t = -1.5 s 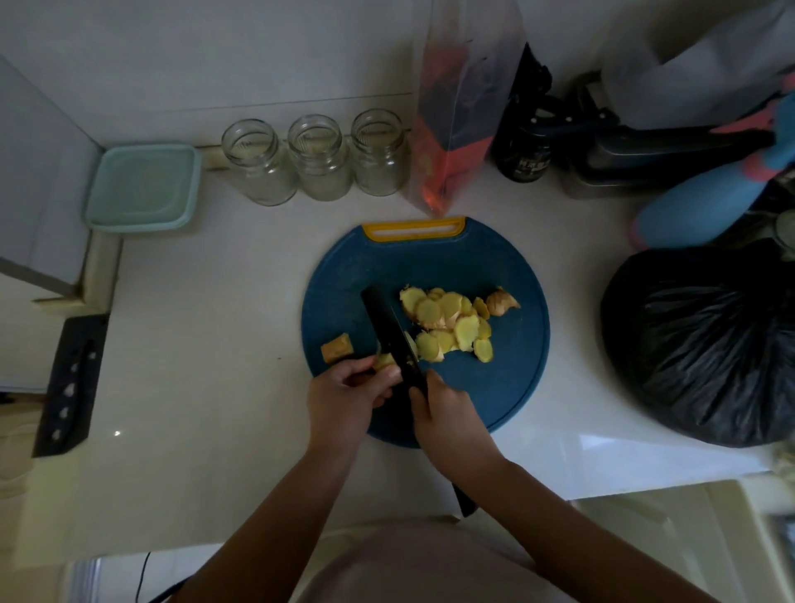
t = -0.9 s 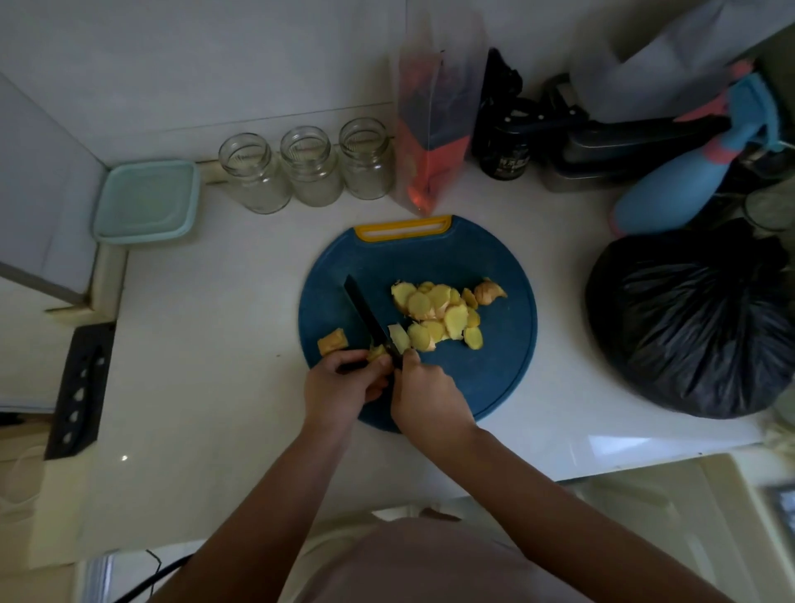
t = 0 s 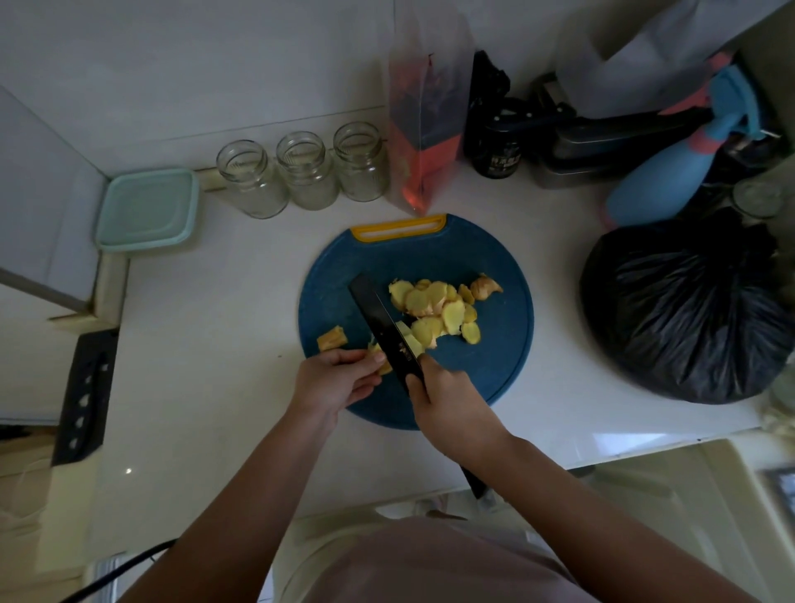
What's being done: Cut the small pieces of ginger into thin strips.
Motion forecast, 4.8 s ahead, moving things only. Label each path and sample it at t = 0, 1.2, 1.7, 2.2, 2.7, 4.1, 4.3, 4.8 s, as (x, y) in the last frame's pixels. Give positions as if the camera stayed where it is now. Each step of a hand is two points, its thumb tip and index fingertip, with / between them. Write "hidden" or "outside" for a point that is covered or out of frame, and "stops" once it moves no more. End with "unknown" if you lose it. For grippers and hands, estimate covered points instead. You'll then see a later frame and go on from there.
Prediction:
black kitchen knife: (396, 349) (381, 346) (397, 361) (394, 352) (393, 354) (374, 350) (373, 349) (366, 342)
left hand: (385, 353)/(374, 354) (377, 355)/(366, 352) (377, 358)/(368, 356) (377, 357)/(368, 357) (376, 357)/(367, 358) (371, 361)/(365, 362) stops
right hand: (408, 373)/(414, 382) (390, 371)/(396, 376) (409, 385)/(415, 390) (407, 377)/(415, 399) (405, 381)/(412, 398) (384, 377)/(387, 386) (384, 377)/(388, 382) (380, 371)/(385, 373)

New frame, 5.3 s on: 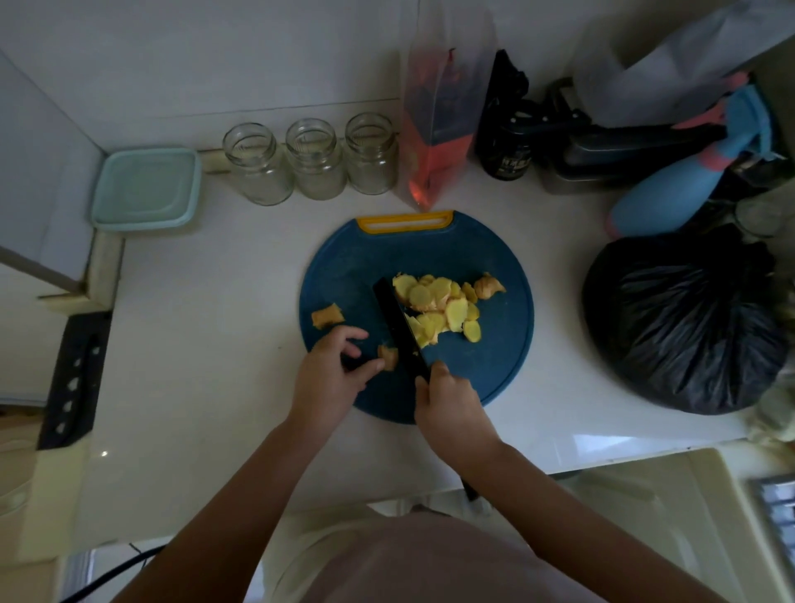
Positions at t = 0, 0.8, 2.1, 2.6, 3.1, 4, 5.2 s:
black kitchen knife: (409, 347) (403, 352) (396, 350) (395, 348) (391, 345) (384, 344) (412, 362)
left hand: (383, 363)/(370, 339) (380, 350)/(368, 351) (386, 348)/(382, 370) (386, 346)/(382, 368) (385, 345)/(383, 369) (381, 346)/(379, 368) (398, 369)/(382, 342)
right hand: (417, 373)/(427, 386) (413, 375)/(420, 390) (405, 373)/(411, 390) (403, 370)/(409, 387) (403, 366)/(417, 386) (395, 368)/(404, 383) (422, 387)/(431, 402)

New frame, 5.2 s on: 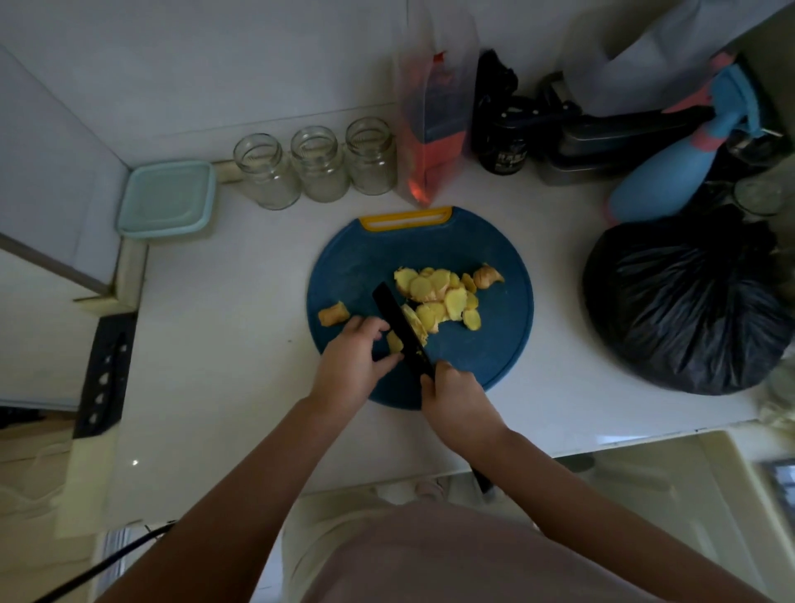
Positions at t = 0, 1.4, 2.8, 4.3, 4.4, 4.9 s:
black kitchen knife: (414, 349) (396, 322) (376, 355) (370, 350) (368, 348) (361, 337)
small ginger chunk: (394, 341) (379, 316) stops
small unpeeled ginger piece: (333, 313) (334, 321) (356, 348) stops
left hand: (401, 357)/(386, 332) (347, 327)/(334, 315) (361, 357)/(353, 357) (363, 355)/(357, 354) (363, 357)/(357, 354) (364, 363)/(356, 360)
right hand: (424, 373)/(433, 388) (405, 347)/(418, 367) (407, 379)/(404, 373) (403, 377)/(389, 368) (401, 376)/(387, 364) (378, 357)/(377, 346)

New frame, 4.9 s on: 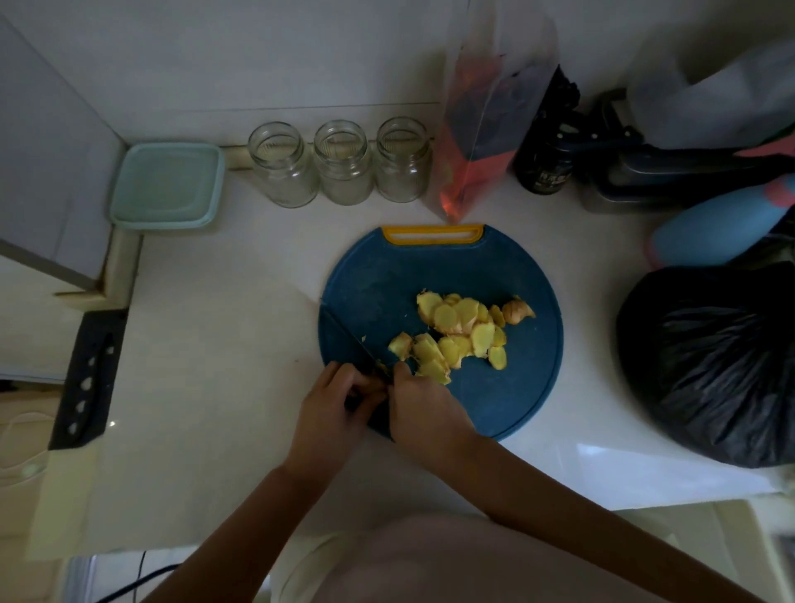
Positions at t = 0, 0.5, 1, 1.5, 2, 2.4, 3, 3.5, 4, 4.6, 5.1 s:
black kitchen knife: (376, 366) (387, 375) (385, 389) (384, 383) (374, 372) (358, 356) (380, 377) (375, 362) (362, 369) (357, 363) (400, 360)
right hand: (394, 391)/(392, 376) (404, 395)/(412, 389) (420, 451)/(420, 428) (422, 415)/(407, 398) (404, 401)/(395, 386) (385, 379)/(387, 386) (392, 364)/(420, 424) (418, 451)/(408, 368) (383, 374)/(415, 404) (371, 373)/(402, 408) (419, 366)/(442, 414)

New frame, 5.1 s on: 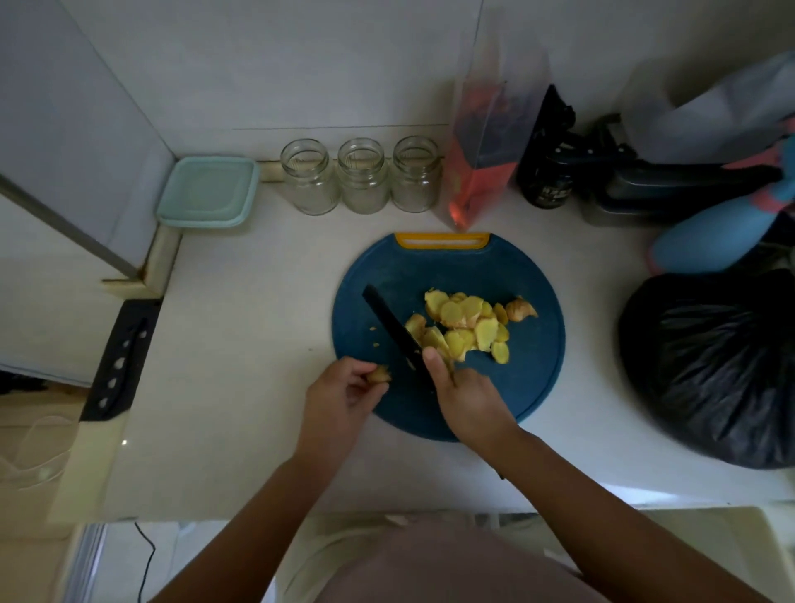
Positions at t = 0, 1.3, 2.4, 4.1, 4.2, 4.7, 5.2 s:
black kitchen knife: (407, 344) (394, 359) (385, 375) (385, 361) (380, 371) (381, 385) (376, 385)
right hand: (425, 351)/(445, 398) (414, 378)/(439, 432) (403, 393)/(430, 445) (412, 399)/(420, 385) (409, 394)/(423, 427) (397, 405)/(432, 458) (390, 406)/(423, 456)

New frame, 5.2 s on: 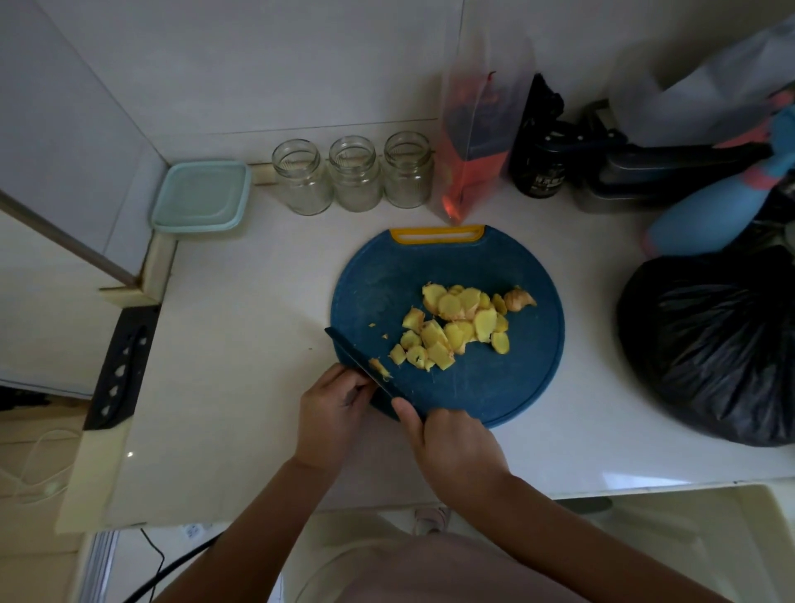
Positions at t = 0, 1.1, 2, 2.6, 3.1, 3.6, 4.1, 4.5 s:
black kitchen knife: (376, 379) (377, 359) (383, 375) (383, 374) (379, 373) (371, 370) (368, 362) (371, 341)
small unpeeled ginger piece: (366, 378) (371, 370) (373, 373) (371, 370) (370, 369) (369, 380) (367, 372) (371, 363)
right hand: (391, 400)/(427, 448) (391, 380)/(410, 387) (402, 393)/(433, 443) (400, 397)/(432, 447) (394, 392)/(427, 444) (384, 389)/(417, 431) (383, 374)/(405, 418) (382, 351)/(406, 393)

